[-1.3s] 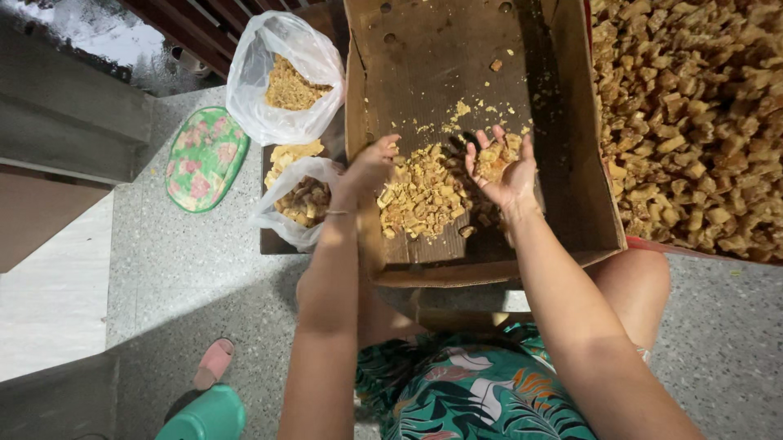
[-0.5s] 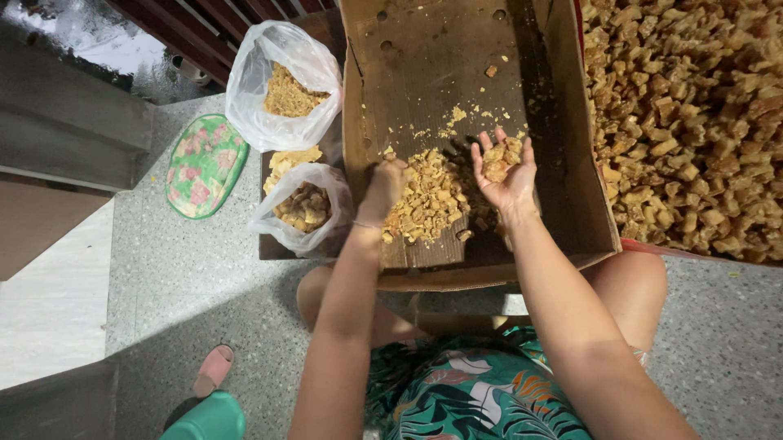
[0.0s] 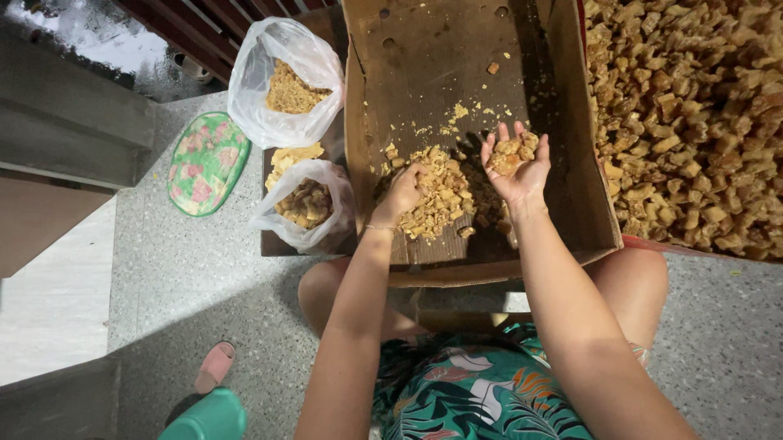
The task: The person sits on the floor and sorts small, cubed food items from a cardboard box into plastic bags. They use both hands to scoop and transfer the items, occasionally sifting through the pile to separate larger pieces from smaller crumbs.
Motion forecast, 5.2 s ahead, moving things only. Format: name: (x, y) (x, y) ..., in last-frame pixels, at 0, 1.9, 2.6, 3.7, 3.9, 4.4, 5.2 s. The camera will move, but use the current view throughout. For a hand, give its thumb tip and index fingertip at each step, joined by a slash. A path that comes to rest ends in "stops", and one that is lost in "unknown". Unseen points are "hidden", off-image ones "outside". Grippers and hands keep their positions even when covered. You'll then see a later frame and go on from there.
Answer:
handful of fried food cubes: hidden hidden hidden (494, 162) (483, 151) (460, 171) (489, 162)
left hand: (422, 190)/(424, 173) (394, 210)/(391, 194) (401, 201)/(405, 193) (433, 199)/(440, 196) (431, 163)/(432, 160) (421, 149)/(428, 146) (425, 222)/(420, 214)

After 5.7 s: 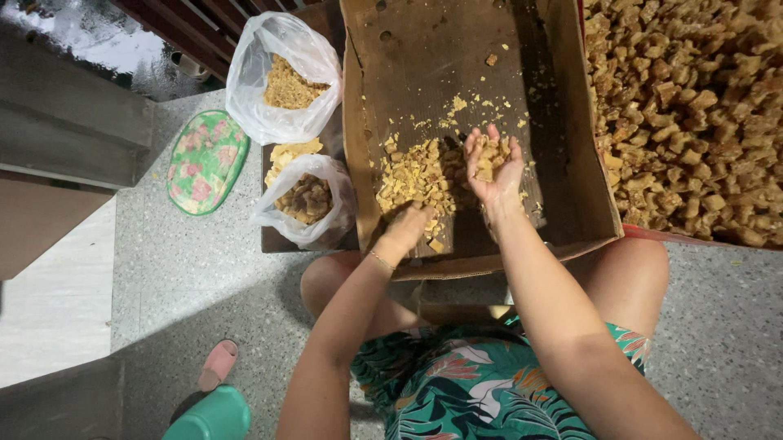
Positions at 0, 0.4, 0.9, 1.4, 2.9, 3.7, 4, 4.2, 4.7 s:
handful of fried food cubes: (491, 156) (495, 155) (481, 159) (522, 133) hidden hidden hidden hidden hidden
handful of fried food cubes: hidden hidden hidden hidden (476, 134) (506, 139) (511, 132) (506, 133) (520, 138)
small pile of yellow food pieces and crumbs: (417, 178) (417, 178) (417, 178) (417, 178) (417, 178) (440, 173) stops
left hand: (419, 219)/(428, 214) (441, 247)/(445, 245) (467, 159)/(474, 144) (398, 154)/(399, 142) (411, 145)/(418, 137) (416, 158)/(433, 149) (425, 157)/(435, 149) (449, 158)/(446, 152) (463, 180)/(460, 158)
right hand: (510, 138)/(492, 126) (517, 140)/(503, 122) (509, 139)/(482, 117) (548, 108)/(539, 111) (481, 128)/(471, 130) (526, 119)/(508, 114) (537, 105)/(510, 93) (537, 109)/(509, 94) (551, 115)/(527, 105)

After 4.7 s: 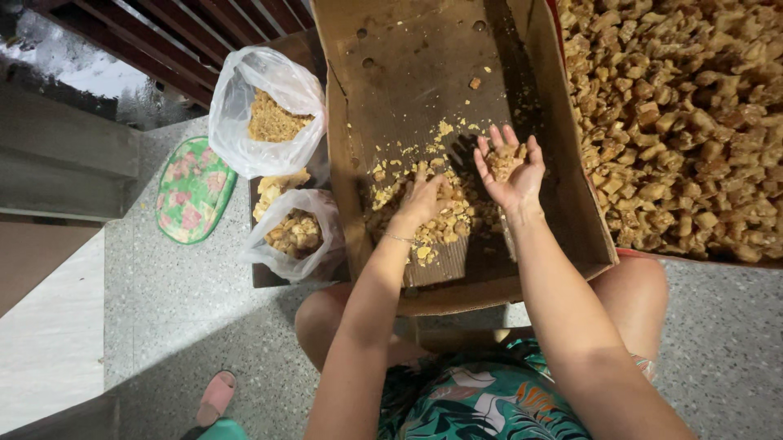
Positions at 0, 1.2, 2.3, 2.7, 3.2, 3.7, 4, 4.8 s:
handful of fried food cubes: (504, 160) (488, 164) hidden hidden hidden hidden hidden hidden
left hand: (450, 203)/(446, 181) (465, 155)/(476, 145) (425, 151)/(427, 145) (407, 158)/(413, 159) (399, 162)/(399, 179) (407, 174)/(406, 167) (402, 170)/(392, 172) (377, 171)/(376, 166)
right hand: (532, 137)/(508, 128) (518, 138)/(486, 126) (503, 164)/(488, 158) (464, 185)/(454, 178) (447, 182)/(444, 179) (483, 137)/(475, 149) (455, 172)/(438, 166) (477, 98)/(472, 83)

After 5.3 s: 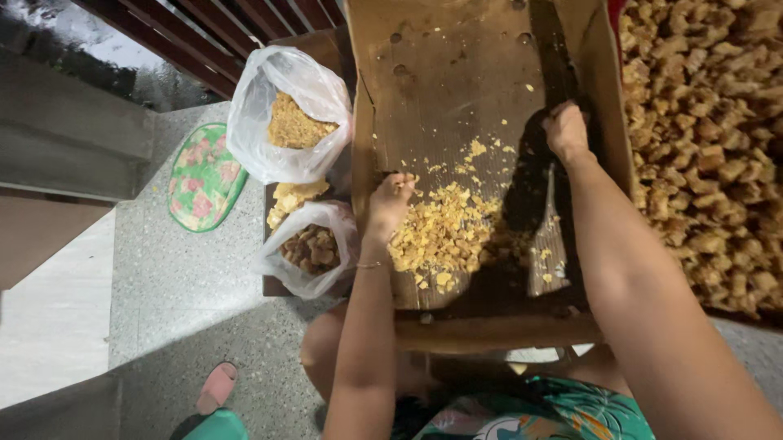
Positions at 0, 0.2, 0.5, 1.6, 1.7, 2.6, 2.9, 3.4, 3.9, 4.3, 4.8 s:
handful of fried food cubes: hidden hidden hidden hidden hidden (436, 219) (479, 209) (564, 195) (578, 196) (572, 198) (554, 206)
small pile of yellow food pieces and crumbs: (442, 231) (442, 231) (442, 231) (475, 249) (465, 253) (478, 297) stops
left hand: (412, 182)/(405, 177) (439, 177)/(438, 170) (485, 189)/(489, 172) (460, 227)/(465, 217) (437, 209)/(447, 200) (423, 198)/(435, 188) (462, 189)/(475, 177) (485, 249)/(489, 235) (496, 281)/(509, 270) (511, 260)/(519, 254) (513, 280)/(520, 271)
right hand: (545, 112)/(545, 115) (510, 148)/(503, 151) (497, 179)/(477, 175) (618, 165)/(614, 149) (529, 217)/(522, 202) (490, 206)/(482, 206) (519, 183)/(484, 189) (591, 171)/(579, 167) (599, 171)/(589, 170) (609, 176)/(583, 169) (571, 173)/(556, 177)

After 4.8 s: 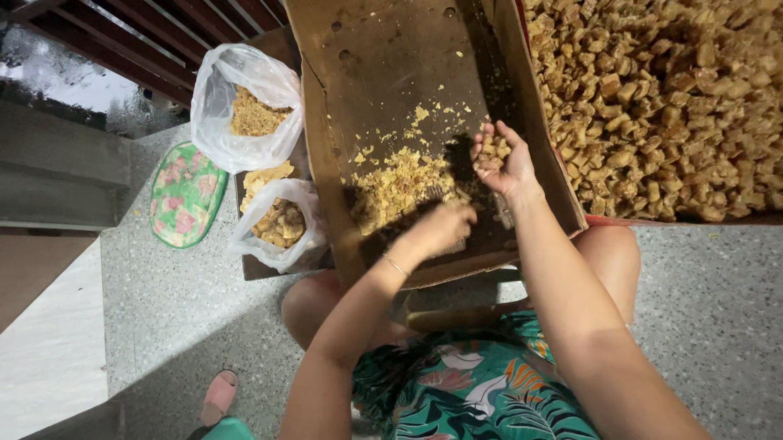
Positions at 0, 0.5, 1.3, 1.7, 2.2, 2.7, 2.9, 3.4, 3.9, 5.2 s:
handful of fried food cubes: hidden hidden hidden hidden hidden hidden hidden hidden (445, 166) (469, 163)
small pile of yellow food pieces and crumbs: (400, 185) (400, 185) (413, 192) (403, 193) (409, 186) (412, 182) (408, 187) (400, 183) (392, 214) (400, 185)
left hand: (468, 226)/(474, 216) (462, 210)/(473, 194) (412, 160)/(422, 149) (426, 170)/(432, 165) (379, 166)/(378, 156) (403, 182)/(399, 172) (386, 170)/(398, 171) (412, 190)/(407, 186) (432, 166)/(436, 155) (395, 185)/(398, 196)
right hand: (500, 119)/(488, 124) (744, 10)/outside (493, 120)/(483, 133) (452, 178)/(450, 166) (478, 142)/(486, 141) (459, 172)/(462, 164) (462, 176)/(459, 167) (458, 191)/(463, 176) (449, 147)/(432, 158) (467, 138)/(460, 143)

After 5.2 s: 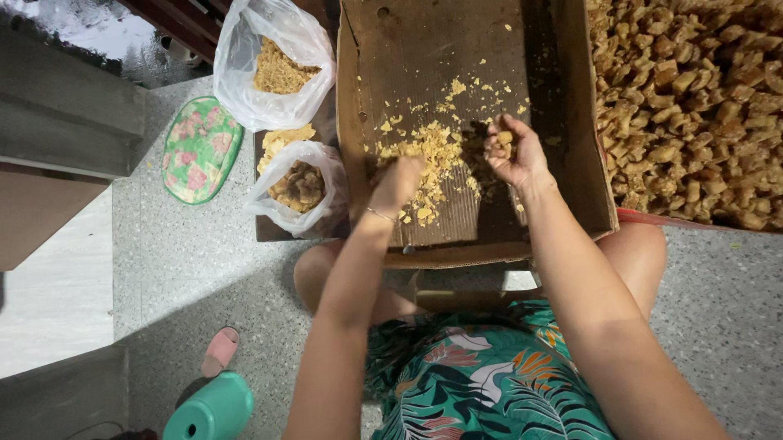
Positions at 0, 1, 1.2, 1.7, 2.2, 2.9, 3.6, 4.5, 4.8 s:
handful of fried food cubes: (503, 143) (511, 139) (499, 141) (500, 143) (497, 140) (520, 131) (524, 130) (526, 122) hidden
left hand: (423, 159)/(424, 171) (430, 181)/(428, 186) (436, 153)/(434, 162) (413, 177)/(410, 172) (398, 146)/(396, 136) (415, 162)/(425, 168) (421, 169)/(426, 166) (427, 120)/(430, 105) (389, 147)/(389, 136)
right hand: (505, 116)/(497, 121) (524, 113)/(517, 113) (514, 111)/(497, 117) (506, 114)/(494, 117) (506, 111)/(485, 115) (535, 106)/(521, 108) (541, 107)/(526, 106) (546, 87)/(536, 91) (780, 1)/(757, 10)

